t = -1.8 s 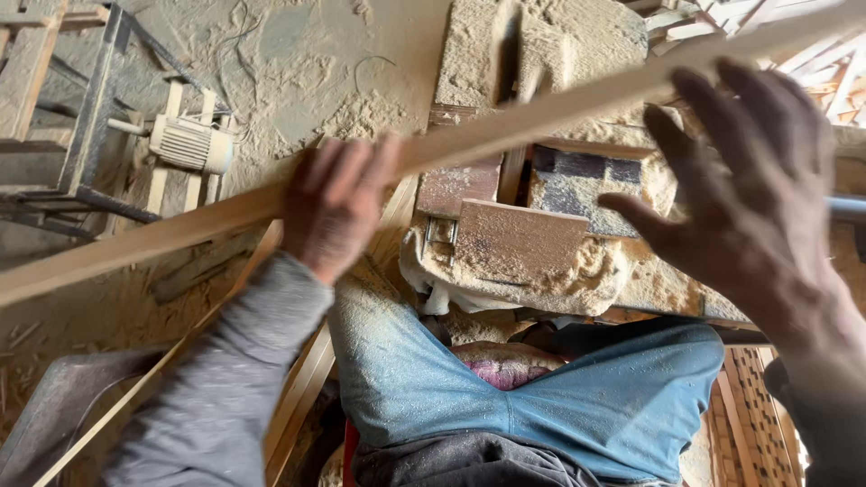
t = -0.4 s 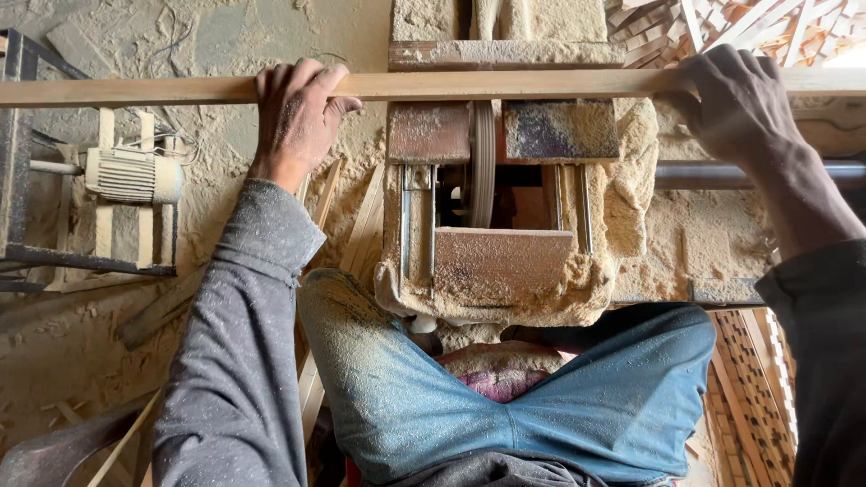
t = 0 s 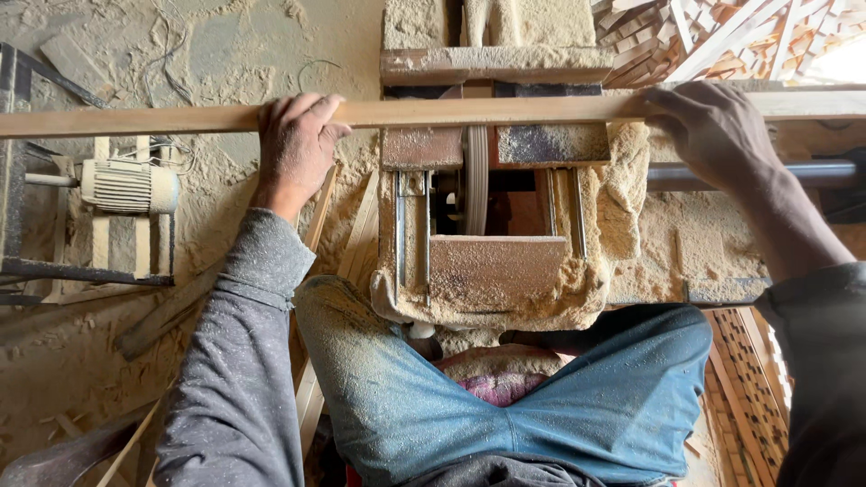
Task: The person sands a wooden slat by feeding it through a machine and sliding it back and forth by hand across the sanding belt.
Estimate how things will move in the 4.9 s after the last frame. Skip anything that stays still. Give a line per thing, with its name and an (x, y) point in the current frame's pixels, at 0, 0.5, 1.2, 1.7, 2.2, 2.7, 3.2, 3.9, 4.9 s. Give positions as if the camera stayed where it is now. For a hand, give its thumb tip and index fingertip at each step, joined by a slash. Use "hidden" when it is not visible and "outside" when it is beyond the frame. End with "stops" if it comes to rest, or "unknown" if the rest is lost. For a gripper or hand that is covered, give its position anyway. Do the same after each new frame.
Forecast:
long wooden slat: (474, 111) (472, 125) (470, 155) (497, 192) (491, 128) (495, 148) (501, 169) (734, 156) (799, 247)
shorter wooden slat: hidden hidden hidden hidden hidden hidden hidden (200, 205) (422, 418)
left hand: (339, 120)/(344, 109) (343, 137)/(340, 114) (343, 171)/(342, 150) (331, 193)/(335, 174) (322, 134)/(332, 112) (330, 155)/(337, 139) (333, 174)/(339, 155) (342, 199)/(307, 178) (618, 450)/(555, 470)
right hand: (655, 112)/(641, 101) (645, 129)/(636, 107) (652, 160)/(643, 137) (671, 185)/(682, 172) (659, 124)/(660, 121) (661, 147)/(661, 135) (669, 163)/(669, 154) (741, 168)/(785, 168) (775, 198)/(809, 194)

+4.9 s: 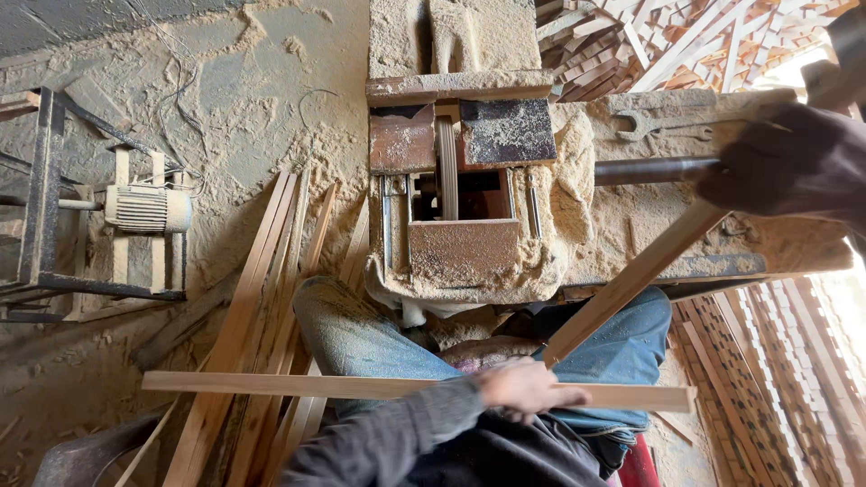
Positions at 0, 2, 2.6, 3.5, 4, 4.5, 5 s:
long wooden slat: (710, 210) (197, 142) (227, 127) (193, 141) (189, 161) (198, 145) (223, 126)
sliding saw table with fence: (460, 88) (460, 88) (461, 89) (461, 104) (464, 126) (460, 111) (462, 88)
left hand: (587, 399)/(536, 423) (264, 146)/(238, 136) (280, 140)/(250, 130) (421, 136)/(402, 93) (421, 157)/(404, 117) (402, 156)/(372, 105) (327, 134)/(335, 113)

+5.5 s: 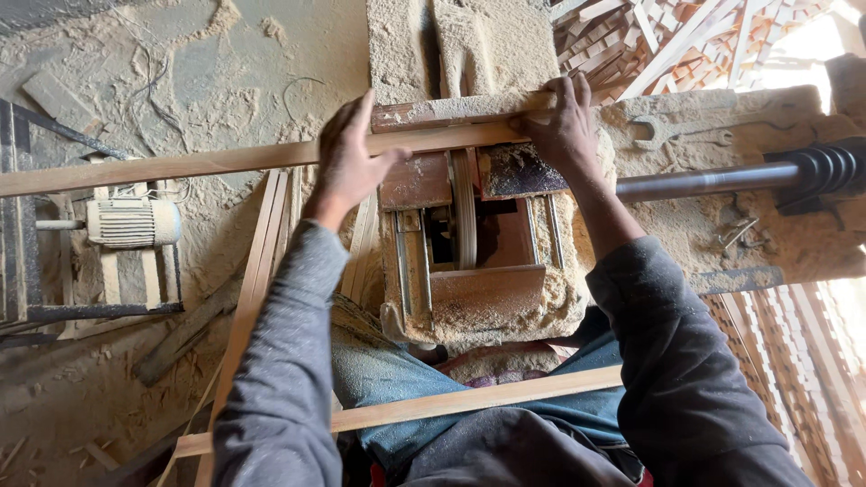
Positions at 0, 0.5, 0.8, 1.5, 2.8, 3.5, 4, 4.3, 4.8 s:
long wooden slat: (210, 161) (202, 185) (204, 198) (204, 179) (239, 165) (241, 204) (238, 198) (249, 165) (255, 166)
sliding saw table with fence: (468, 110) (472, 131) (474, 143) (471, 125) (473, 115) (478, 153) (478, 147) (474, 115) (472, 118)
left hand: (399, 151)/(374, 99) (433, 171)/(408, 130) (432, 183)/(409, 142) (384, 172)/(349, 126) (438, 155)/(407, 113) (442, 195)/(408, 151) (440, 191)/(411, 142) (443, 157)/(405, 97) (431, 157)/(408, 109)
right hand: (509, 126)/(546, 89) (516, 149)/(549, 114) (516, 161)/(551, 127) (520, 140)/(550, 114) (539, 130)/(569, 129) (555, 163)/(578, 163) (557, 158)/(584, 160) (569, 128)/(605, 125) (543, 138)/(566, 105)

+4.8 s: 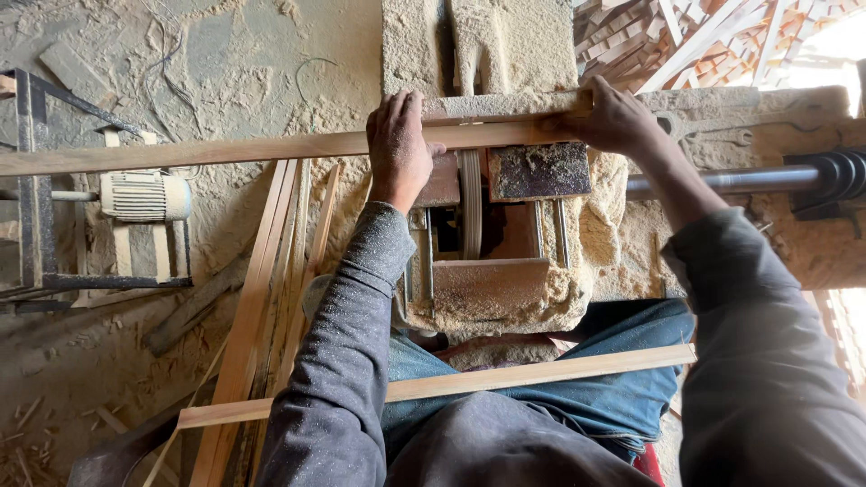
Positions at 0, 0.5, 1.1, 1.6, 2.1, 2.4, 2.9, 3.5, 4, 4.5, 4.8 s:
long wooden slat: (264, 149) (259, 175) (255, 202) (293, 146) (324, 156) (322, 170) (328, 215) (374, 137) (387, 149) (387, 178) (383, 212)
sliding saw table with fence: (484, 107) (484, 134) (487, 160) (485, 107) (484, 119) (486, 133) (490, 178) (484, 105) (482, 116) (487, 144) (488, 179)
left hand: (441, 145)/(419, 96) (443, 178)/(422, 127) (445, 203)/(423, 152) (444, 146)/(417, 91) (442, 157)/(422, 111) (443, 173)/(422, 126) (447, 215)/(424, 165) (445, 145)/(416, 86) (444, 159)/(420, 109) (444, 188)/(420, 138) (447, 221)/(423, 169)
right hand: (556, 130)/(581, 97) (549, 149)/(588, 129) (558, 175)/(587, 132) (589, 128)/(632, 74) (551, 133)/(581, 128) (556, 147)/(585, 139) (564, 189)/(586, 168) (591, 122)/(624, 77) (547, 133)/(581, 125) (555, 156)/(586, 146) (559, 189)/(586, 165)

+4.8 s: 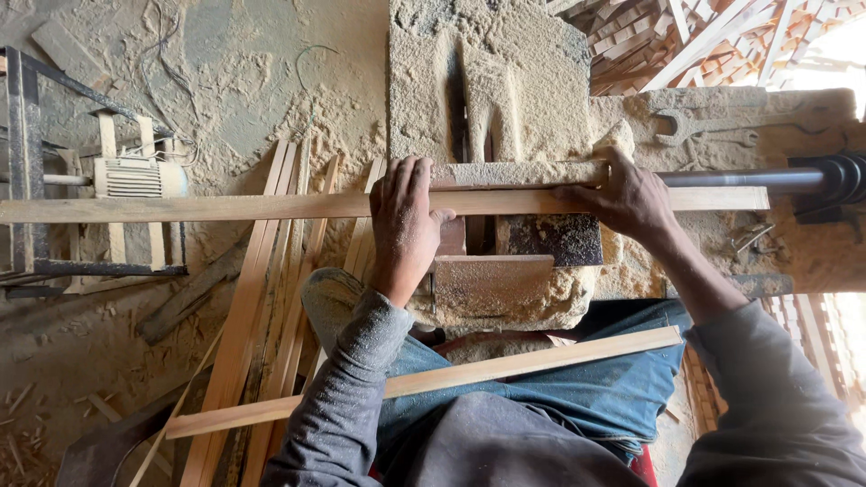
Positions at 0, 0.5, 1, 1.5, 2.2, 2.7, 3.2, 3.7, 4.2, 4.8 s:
long wooden slat: (386, 204) (432, 119) (434, 131) (432, 162) (436, 133) (478, 119) (478, 143) (475, 168) (474, 162) (504, 114)
sliding saw table with fence: (494, 173) (490, 89) (489, 100) (491, 132) (490, 103) (489, 87) (491, 113) (492, 139) (490, 132) (487, 85)
left hand: (451, 215)/(428, 161) (448, 130)/(421, 69) (440, 139)/(425, 90) (446, 175)/(429, 124) (443, 147)/(424, 90) (444, 130)/(420, 68) (444, 156)/(424, 100) (448, 184)/(427, 132) (441, 176)/(423, 121) (445, 125)/(423, 71)
right hand: (565, 186)/(593, 163) (580, 106)/(619, 69) (556, 122)/(579, 125) (561, 149)/(592, 145) (566, 123)/(588, 99) (591, 110)/(619, 71) (556, 129)/(590, 128) (563, 153)/(595, 142) (563, 145)/(589, 124) (583, 106)/(611, 70)

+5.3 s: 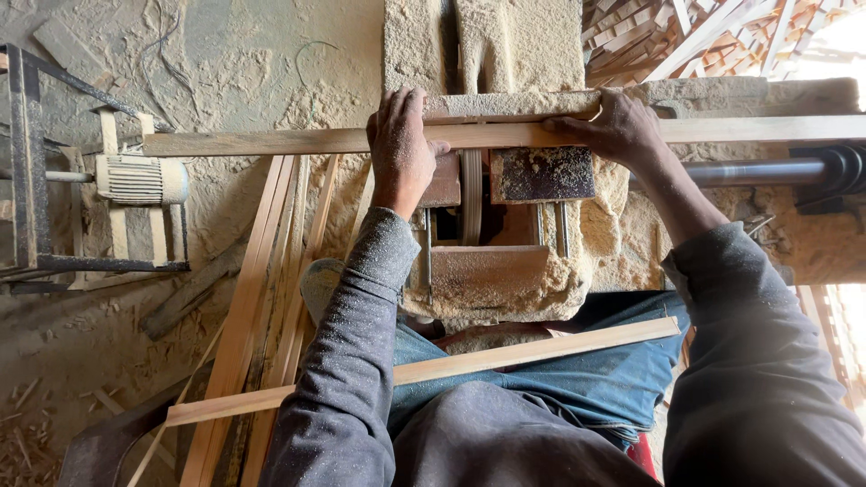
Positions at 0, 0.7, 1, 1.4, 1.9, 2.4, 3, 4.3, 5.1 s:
long wooden slat: (514, 135) (518, 191) (518, 143) (553, 113) (558, 129) (564, 146) (558, 158) (611, 139) (604, 165)
sliding saw table with fence: (487, 106) (491, 163) (490, 114) (488, 86) (488, 102) (489, 119) (489, 131) (486, 112) (491, 139)
left hand: (446, 148)/(425, 104) (449, 202)/(426, 151) (446, 157)/(421, 104) (441, 129)/(421, 69) (441, 144)/(426, 94) (444, 163)/(426, 112) (441, 175)/(424, 124) (446, 156)/(423, 103) (447, 183)/(426, 129)
right hand: (546, 122)/(564, 125) (565, 175)/(592, 158) (561, 129)/(587, 99) (597, 103)/(636, 56) (552, 118)/(585, 116) (556, 133)/(589, 125) (561, 146)/(587, 123) (555, 129)/(585, 114) (569, 150)/(588, 127)

